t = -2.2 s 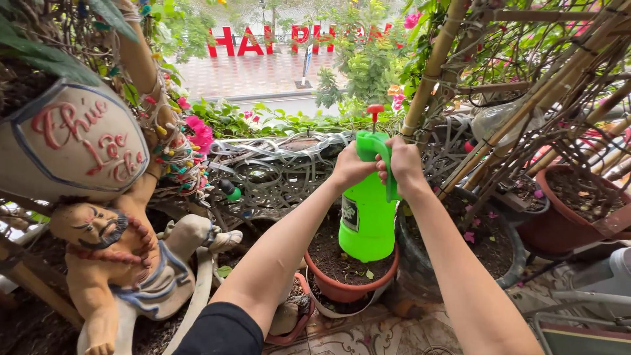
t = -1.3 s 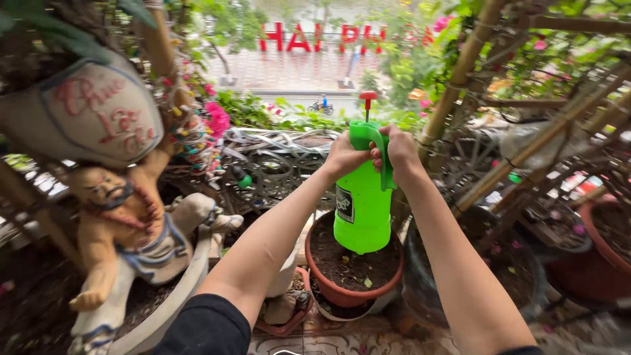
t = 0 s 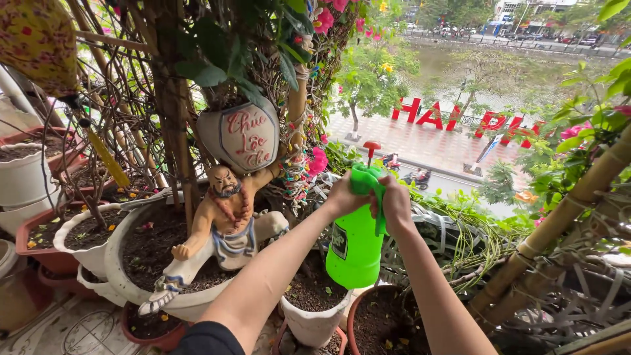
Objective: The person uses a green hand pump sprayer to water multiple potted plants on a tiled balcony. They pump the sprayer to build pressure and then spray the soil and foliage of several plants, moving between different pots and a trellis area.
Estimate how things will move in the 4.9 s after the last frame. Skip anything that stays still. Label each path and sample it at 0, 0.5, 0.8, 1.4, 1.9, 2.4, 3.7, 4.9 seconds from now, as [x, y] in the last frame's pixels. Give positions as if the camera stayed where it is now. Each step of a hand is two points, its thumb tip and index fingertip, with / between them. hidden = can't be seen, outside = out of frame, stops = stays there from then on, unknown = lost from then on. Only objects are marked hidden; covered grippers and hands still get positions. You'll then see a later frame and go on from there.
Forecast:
green hand pump sprayer: [358, 227] [357, 213] [383, 153] [370, 152] [347, 176] [351, 177] [318, 226] [290, 225]
left hand: [377, 200]/[362, 181] [387, 188]/[373, 167] [422, 126]/[407, 100] [402, 123]/[385, 100] [375, 147]/[361, 126] [376, 146]/[363, 128] [349, 200]/[345, 189] [315, 204]/[311, 190]
right hand: [380, 177]/[370, 191] [390, 166]/[378, 180] [433, 107]/[414, 124] [411, 102]/[394, 121] [381, 124]/[368, 140] [384, 120]/[371, 136] [348, 177]/[336, 188] [315, 182]/[306, 195]

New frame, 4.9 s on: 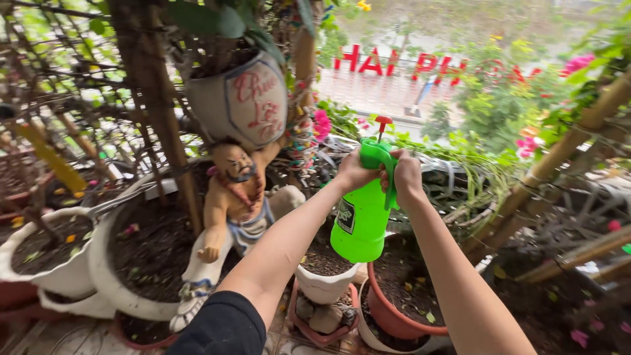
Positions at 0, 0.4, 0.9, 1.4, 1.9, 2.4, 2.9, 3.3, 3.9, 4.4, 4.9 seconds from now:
green hand pump sprayer: [364, 201] [362, 195] [421, 214] [500, 188] [543, 207] [555, 208] [554, 207] [555, 206] [451, 241] [381, 279] [371, 276]
left hand: [389, 173]/[373, 158] [388, 171]/[374, 155] [463, 194]/[453, 178] [564, 178]/[553, 143] [598, 206]/[603, 176] [610, 209]/[612, 182] [602, 200]/[604, 175] [603, 198]/[608, 172] [486, 247]/[488, 216] [392, 292]/[392, 264] [384, 280]/[384, 255]
right hand: [393, 150]/[382, 165] [391, 146]/[380, 161] [466, 167]/[448, 180] [579, 146]/[539, 160] [618, 169]/[580, 178] [628, 169]/[590, 176] [627, 163]/[589, 175] [624, 168]/[591, 176] [502, 191]/[526, 191] [400, 240]/[403, 249] [385, 237]/[388, 247]

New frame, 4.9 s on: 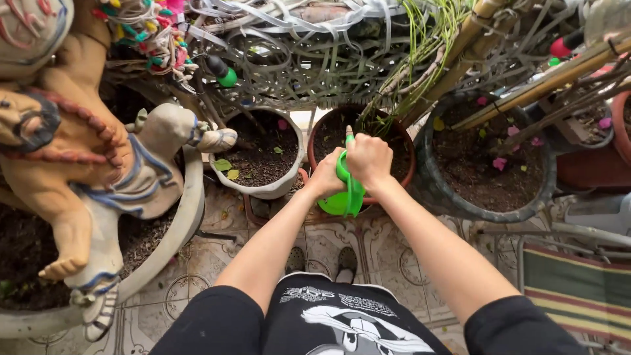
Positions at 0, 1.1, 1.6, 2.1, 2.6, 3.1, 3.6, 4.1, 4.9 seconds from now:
green hand pump sprayer: [343, 187] [336, 191] [323, 197] [325, 190] [337, 195] [520, 144] [594, 104] [588, 100] [531, 103]
left hand: [357, 187]/[352, 158] [340, 196]/[337, 169] [336, 200]/[335, 164] [334, 197]/[333, 163] [347, 193]/[347, 164] [534, 143]/[550, 93] outside outside [565, 76]/[551, 32]
right hand: [355, 141]/[358, 151] [334, 142]/[341, 153] [333, 155]/[336, 165] [345, 137]/[343, 151] [358, 154]/[363, 166] [623, 115]/[557, 146] outside outside outside/[597, 77]

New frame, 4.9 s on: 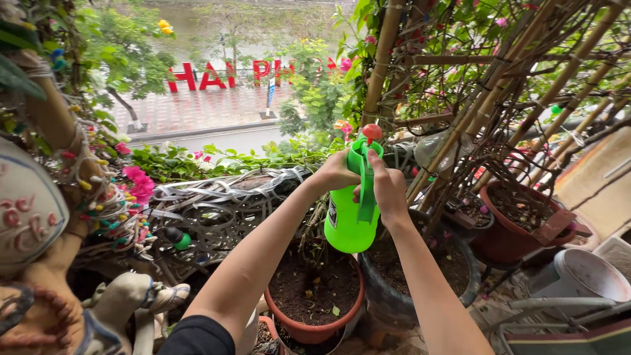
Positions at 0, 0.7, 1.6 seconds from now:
green hand pump sprayer: [355, 199] [324, 201] [327, 202]
left hand: [372, 183]/[363, 164] [337, 185]/[327, 167] [342, 185]/[331, 168]
right hand: [370, 151]/[360, 183] [333, 154]/[327, 185] [337, 156]/[333, 185]

